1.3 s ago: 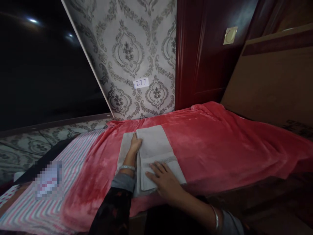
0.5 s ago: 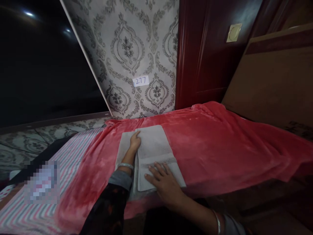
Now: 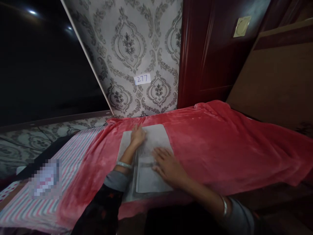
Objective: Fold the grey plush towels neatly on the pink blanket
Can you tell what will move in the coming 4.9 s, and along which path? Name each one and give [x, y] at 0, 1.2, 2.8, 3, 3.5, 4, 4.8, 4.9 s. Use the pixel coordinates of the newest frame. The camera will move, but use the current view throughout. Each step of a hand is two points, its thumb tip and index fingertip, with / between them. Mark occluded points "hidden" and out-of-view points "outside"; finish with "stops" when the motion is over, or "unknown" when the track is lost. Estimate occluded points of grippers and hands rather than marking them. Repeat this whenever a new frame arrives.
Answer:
grey plush towel: [149, 155] [149, 155] [147, 161] [147, 159] [176, 166] [177, 167] [166, 157] [166, 156]
left hand: [145, 133]/[143, 126] [148, 158]/[147, 147] [149, 191]/[157, 173] [150, 184]/[158, 171] [154, 197]/[160, 186] [155, 192]/[152, 184] [134, 154]/[133, 148] [133, 154]/[131, 147]
right hand: [151, 171]/[148, 156] [152, 170]/[149, 157] [158, 142]/[156, 143] [161, 136]/[159, 134] [207, 144]/[206, 140] [185, 135]/[185, 133] [189, 143]/[185, 139] [189, 143]/[185, 138]

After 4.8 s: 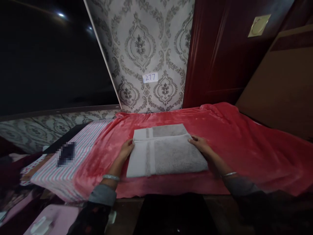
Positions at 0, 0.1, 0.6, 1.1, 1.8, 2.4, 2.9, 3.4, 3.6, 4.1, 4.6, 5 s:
left hand: [136, 143]/[135, 138] [135, 143]/[134, 137] [136, 143]/[136, 140] [137, 141]/[137, 140] [136, 141]/[137, 137] [160, 152]/[160, 142] [146, 150]/[145, 141] [146, 149]/[144, 141] [146, 150]/[144, 142] [146, 150]/[143, 141] [145, 150]/[143, 142] [144, 149]/[138, 142]
right hand: [187, 139]/[185, 135] [187, 139]/[185, 135] [186, 136]/[185, 132] [187, 134]/[184, 132] [187, 134]/[185, 131] [171, 148]/[172, 139] [179, 148]/[180, 140] [203, 158]/[203, 162] [202, 161]/[203, 166] [205, 156]/[204, 161] [177, 140]/[180, 132] [179, 140]/[182, 133]

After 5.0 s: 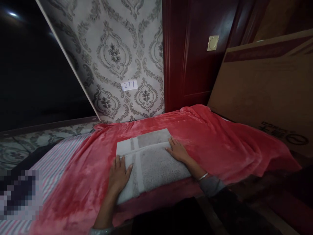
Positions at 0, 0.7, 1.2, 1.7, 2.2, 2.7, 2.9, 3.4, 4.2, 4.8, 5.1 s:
left hand: [130, 165]/[122, 157] [122, 152]/[117, 145] [139, 152]/[137, 142] [148, 157]/[142, 147] [124, 167]/[123, 159] [153, 172]/[151, 160] [157, 175]/[154, 161] [156, 179]/[153, 164] [147, 169]/[143, 157] [148, 170]/[145, 158] [133, 169]/[127, 160]
right hand: [166, 148]/[168, 139] [168, 140]/[167, 139] [158, 145]/[158, 135] [155, 153]/[154, 143] [171, 154]/[171, 145] [164, 164]/[161, 153] [162, 168]/[158, 158] [169, 167]/[167, 156] [152, 158]/[146, 148] [154, 158]/[154, 148] [166, 154]/[166, 145]

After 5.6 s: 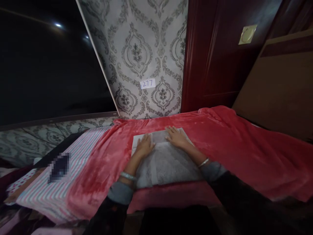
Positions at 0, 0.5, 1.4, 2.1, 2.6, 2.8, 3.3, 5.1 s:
right hand: [167, 138]/[167, 130] [167, 138]/[169, 133] [181, 134]/[184, 132] [166, 147]/[165, 140] [172, 146]/[172, 138] [180, 146]/[180, 138] [173, 159]/[170, 148] unknown

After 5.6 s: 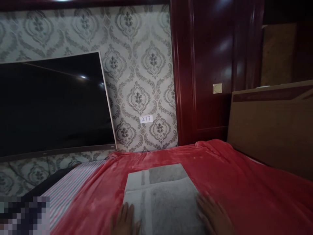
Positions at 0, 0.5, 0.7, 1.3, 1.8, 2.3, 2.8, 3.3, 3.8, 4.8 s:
left hand: [137, 220]/[135, 203] [161, 207]/[160, 191] [157, 205]/[154, 189] [145, 199]/[140, 187] [146, 199]/[140, 187] [151, 187]/[148, 178] [160, 178]/[158, 172] [151, 177]/[146, 172] [146, 188]/[145, 178] [135, 214]/[132, 201]
right hand: [194, 209]/[190, 194] [171, 199]/[169, 185] [174, 198]/[173, 185] [182, 196]/[182, 182] [183, 195]/[184, 183] [174, 180]/[173, 171] [161, 176]/[159, 170] [163, 174]/[165, 167] [177, 179]/[176, 171] [196, 205]/[194, 191]

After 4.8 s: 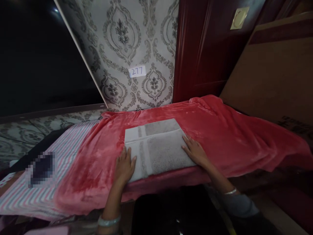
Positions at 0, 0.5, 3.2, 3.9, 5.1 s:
left hand: [134, 157]/[130, 149] [127, 158]/[127, 151] unknown
right hand: [182, 146]/[181, 137] [190, 147]/[188, 138] [178, 125]/[177, 123] [156, 129]/[155, 123] [169, 140]/[169, 130]

